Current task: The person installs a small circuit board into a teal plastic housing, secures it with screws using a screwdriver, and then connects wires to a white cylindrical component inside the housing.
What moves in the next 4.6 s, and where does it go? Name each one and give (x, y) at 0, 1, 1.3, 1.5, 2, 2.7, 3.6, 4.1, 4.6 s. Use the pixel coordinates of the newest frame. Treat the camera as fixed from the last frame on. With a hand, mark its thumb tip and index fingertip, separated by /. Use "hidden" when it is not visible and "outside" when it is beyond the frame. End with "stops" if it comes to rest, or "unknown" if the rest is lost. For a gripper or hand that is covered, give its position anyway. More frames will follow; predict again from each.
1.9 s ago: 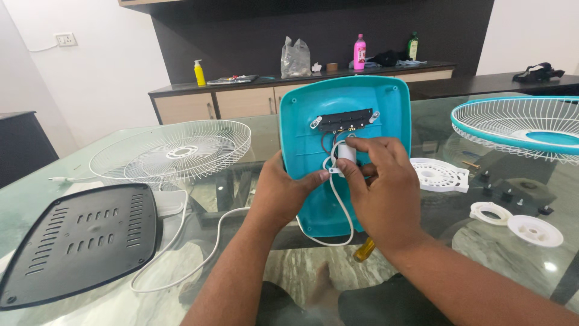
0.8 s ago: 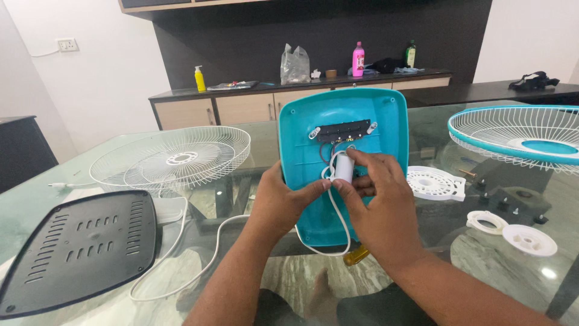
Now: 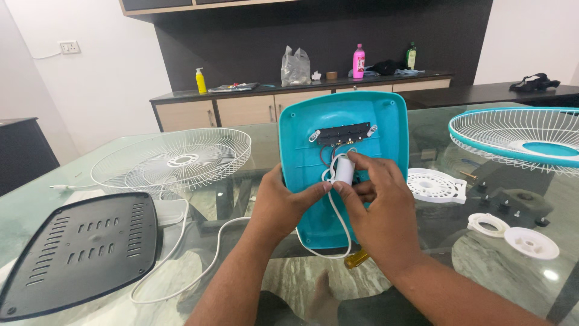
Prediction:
left hand: (327, 188)/(312, 170) (328, 187)/(329, 171) stops
right hand: (337, 185)/(350, 158) (338, 182)/(352, 157) (338, 183)/(353, 158) (338, 183)/(353, 157) (338, 184)/(351, 156) (387, 161)/(388, 155) (524, 201)/(526, 203) (512, 213)/(515, 214) (532, 186)/(538, 194)

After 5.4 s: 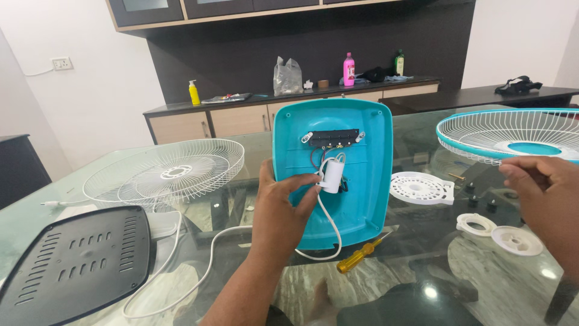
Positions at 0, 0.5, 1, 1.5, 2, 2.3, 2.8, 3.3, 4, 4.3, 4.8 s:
small metal screw: hidden (354, 166) (321, 185) (318, 185) (318, 186) (320, 186) (322, 185) (319, 184) (321, 186) hidden hidden
right hand: (506, 168)/(508, 169) (359, 175)/(358, 165) (327, 192)/(329, 183) (324, 193)/(325, 184) (323, 191)/(325, 182) (325, 190)/(326, 184) (324, 186)/(331, 184) (325, 187)/(335, 198) (325, 191)/(334, 205) (336, 184)/(339, 200) (349, 180)/(374, 145)

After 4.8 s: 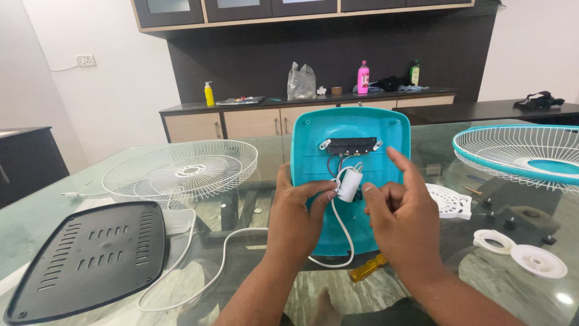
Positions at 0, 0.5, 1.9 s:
yellow-handled screwdriver: (370, 267) (366, 269) (366, 213)
right hand: (367, 187)/(393, 154) (371, 271)/(380, 266) (384, 225)/(369, 214)

